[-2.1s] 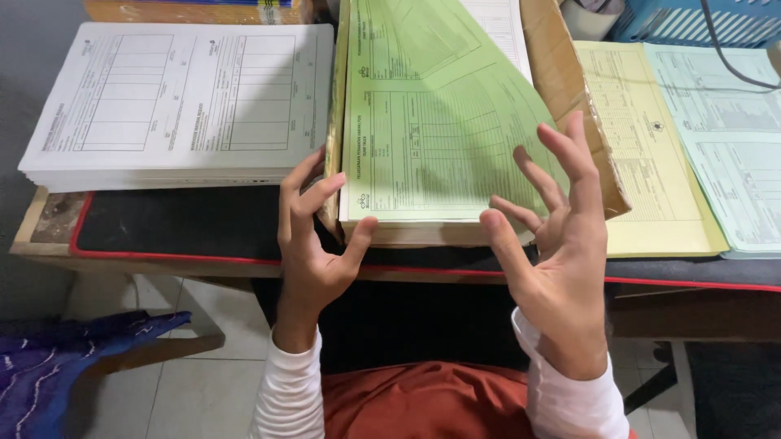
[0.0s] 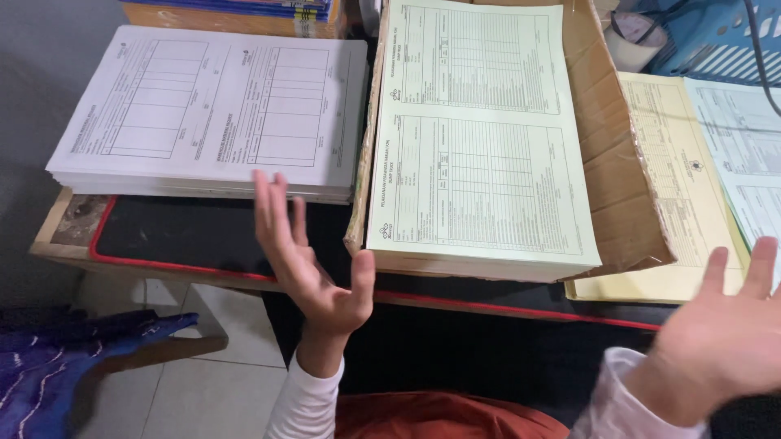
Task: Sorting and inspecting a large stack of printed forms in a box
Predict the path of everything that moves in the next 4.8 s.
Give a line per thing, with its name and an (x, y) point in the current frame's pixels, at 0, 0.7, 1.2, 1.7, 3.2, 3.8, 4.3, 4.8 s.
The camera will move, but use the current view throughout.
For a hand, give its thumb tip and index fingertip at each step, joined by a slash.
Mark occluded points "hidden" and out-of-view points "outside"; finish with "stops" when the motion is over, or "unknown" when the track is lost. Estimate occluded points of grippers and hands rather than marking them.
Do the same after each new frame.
yellow form with crest: (669, 177) (669, 177) (667, 190) (671, 193) (468, 133) stops
left hand: (363, 252)/(277, 194) (402, 253)/(358, 187) (403, 266)/(351, 187) (400, 267)/(351, 186) (397, 254)/(345, 195) (394, 263)/(349, 197) (388, 270)/(350, 201) (354, 262)/(345, 211)
right hand: outside (603, 320)/(625, 264) (679, 267)/(688, 275) (706, 322)/(710, 323) (559, 265)/(623, 222) (551, 279)/(615, 213) (767, 306)/outside unknown

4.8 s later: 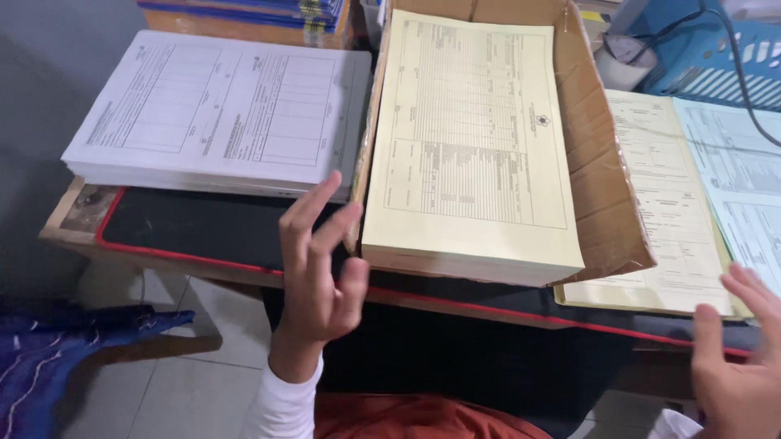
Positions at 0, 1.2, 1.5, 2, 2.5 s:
white form with two wide-column tables: (226, 104) (196, 111) (319, 133) (485, 183) (475, 24)
left hand: (361, 259)/(355, 211) (244, 176)/(261, 181) (445, 238)/(443, 242) (463, 316)/(472, 332) (400, 295)/(367, 242)

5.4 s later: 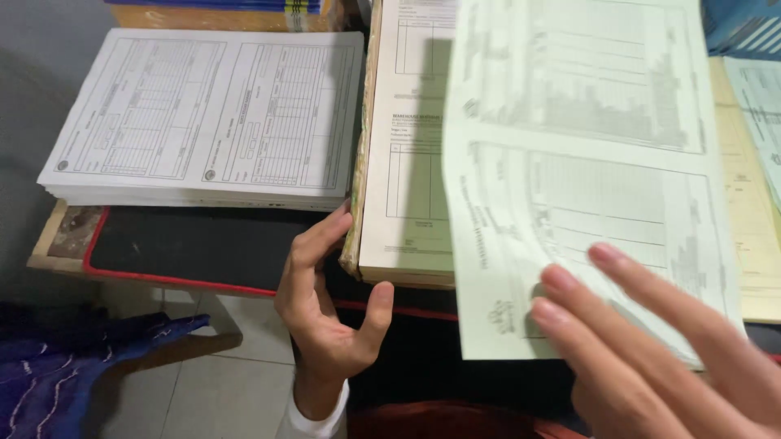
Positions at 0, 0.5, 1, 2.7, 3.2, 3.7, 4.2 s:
green printed form: hidden (499, 129) (496, 138) (440, 131) (440, 131) hidden hidden
yellow four-panel form: (747, 195) (747, 195) (747, 195) (627, 150) (487, 139) (483, 118) (486, 118)
left hand: (385, 282)/(344, 222) (371, 312)/(341, 222) (413, 289)/(353, 218) (412, 301)/(356, 209) (418, 324)/(341, 205) (403, 263)/(356, 210) (395, 283)/(355, 194)

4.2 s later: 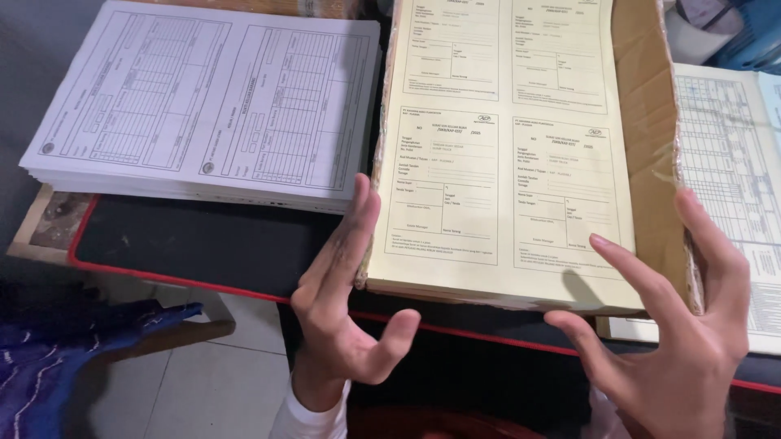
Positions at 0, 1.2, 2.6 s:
white two-part form with round logos: (210, 98) (275, 144) (559, 192)
left hand: (410, 307)/(370, 203) (292, 293)/(326, 271) (428, 329)/(453, 327)
right hand: (554, 303)/(602, 243) (643, 304)/(636, 237) (698, 354)/(710, 327)

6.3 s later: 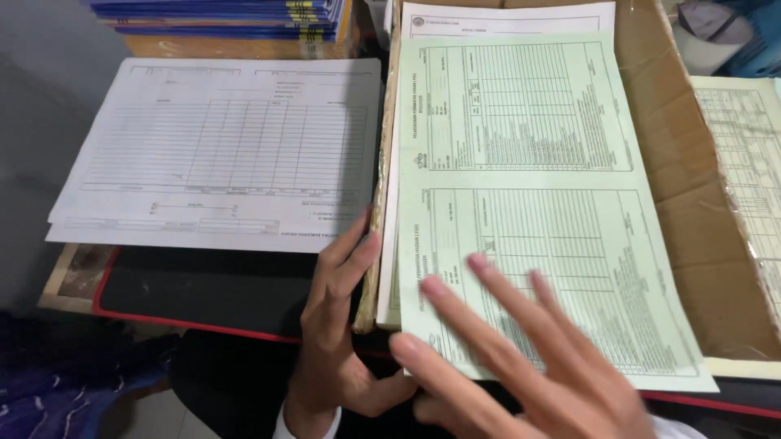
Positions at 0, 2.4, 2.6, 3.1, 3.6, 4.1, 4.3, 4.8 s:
green printed form: (525, 195) (494, 146) (494, 146) hidden hidden hidden hidden hidden
yellow form with dense grid: (747, 183) hidden (603, 186) (503, 164) (501, 161) (502, 170) (513, 179) (513, 179)
left hand: (422, 356)/(369, 240) (417, 329)/(363, 244) (412, 336)/(361, 244) (422, 363)/(362, 251) (414, 314)/(363, 253) (426, 321)/(370, 262) (430, 337)/(370, 265) (306, 265)/(326, 228)

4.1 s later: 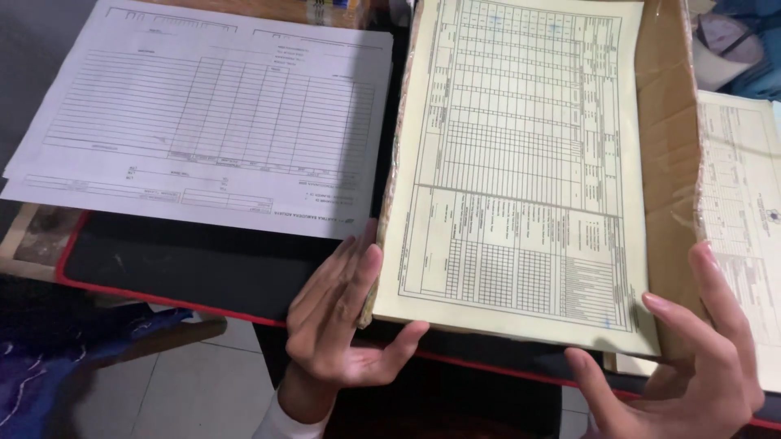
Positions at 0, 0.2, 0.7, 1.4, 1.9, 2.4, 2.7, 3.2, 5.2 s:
yellow form with dense grid: (519, 165) (530, 176) (530, 176) (530, 176) (530, 176) (530, 176) hidden hidden hidden
white form with one large lined table: (210, 110) (210, 110) (210, 118) (315, 150) (592, 276) (540, 183) (538, 171) (539, 179) (541, 178)
left hand: (423, 318)/(369, 253) (427, 336)/(370, 257) (296, 249)/(321, 212) (293, 307)/(345, 245) (523, 438)/(548, 414) (397, 392)/(331, 262) (417, 318)/(362, 249) (416, 326)/(360, 253) (426, 332)/(371, 253)
right hand: (567, 335)/(651, 297) (574, 326)/(636, 304) (571, 343)/(612, 307) (650, 356)/(678, 284) (697, 381)/(704, 365) (586, 355)/(627, 345) (581, 347)/(713, 318) (595, 354)/(672, 317) unknown

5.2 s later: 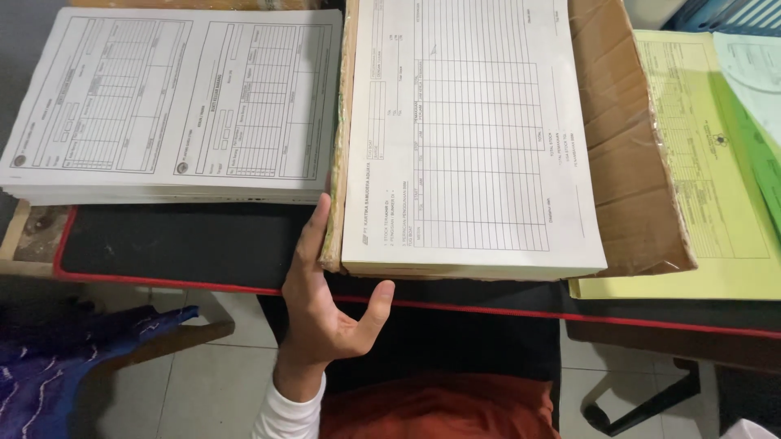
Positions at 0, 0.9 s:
left hand: (387, 282)/(321, 210) (389, 314)/(310, 212)

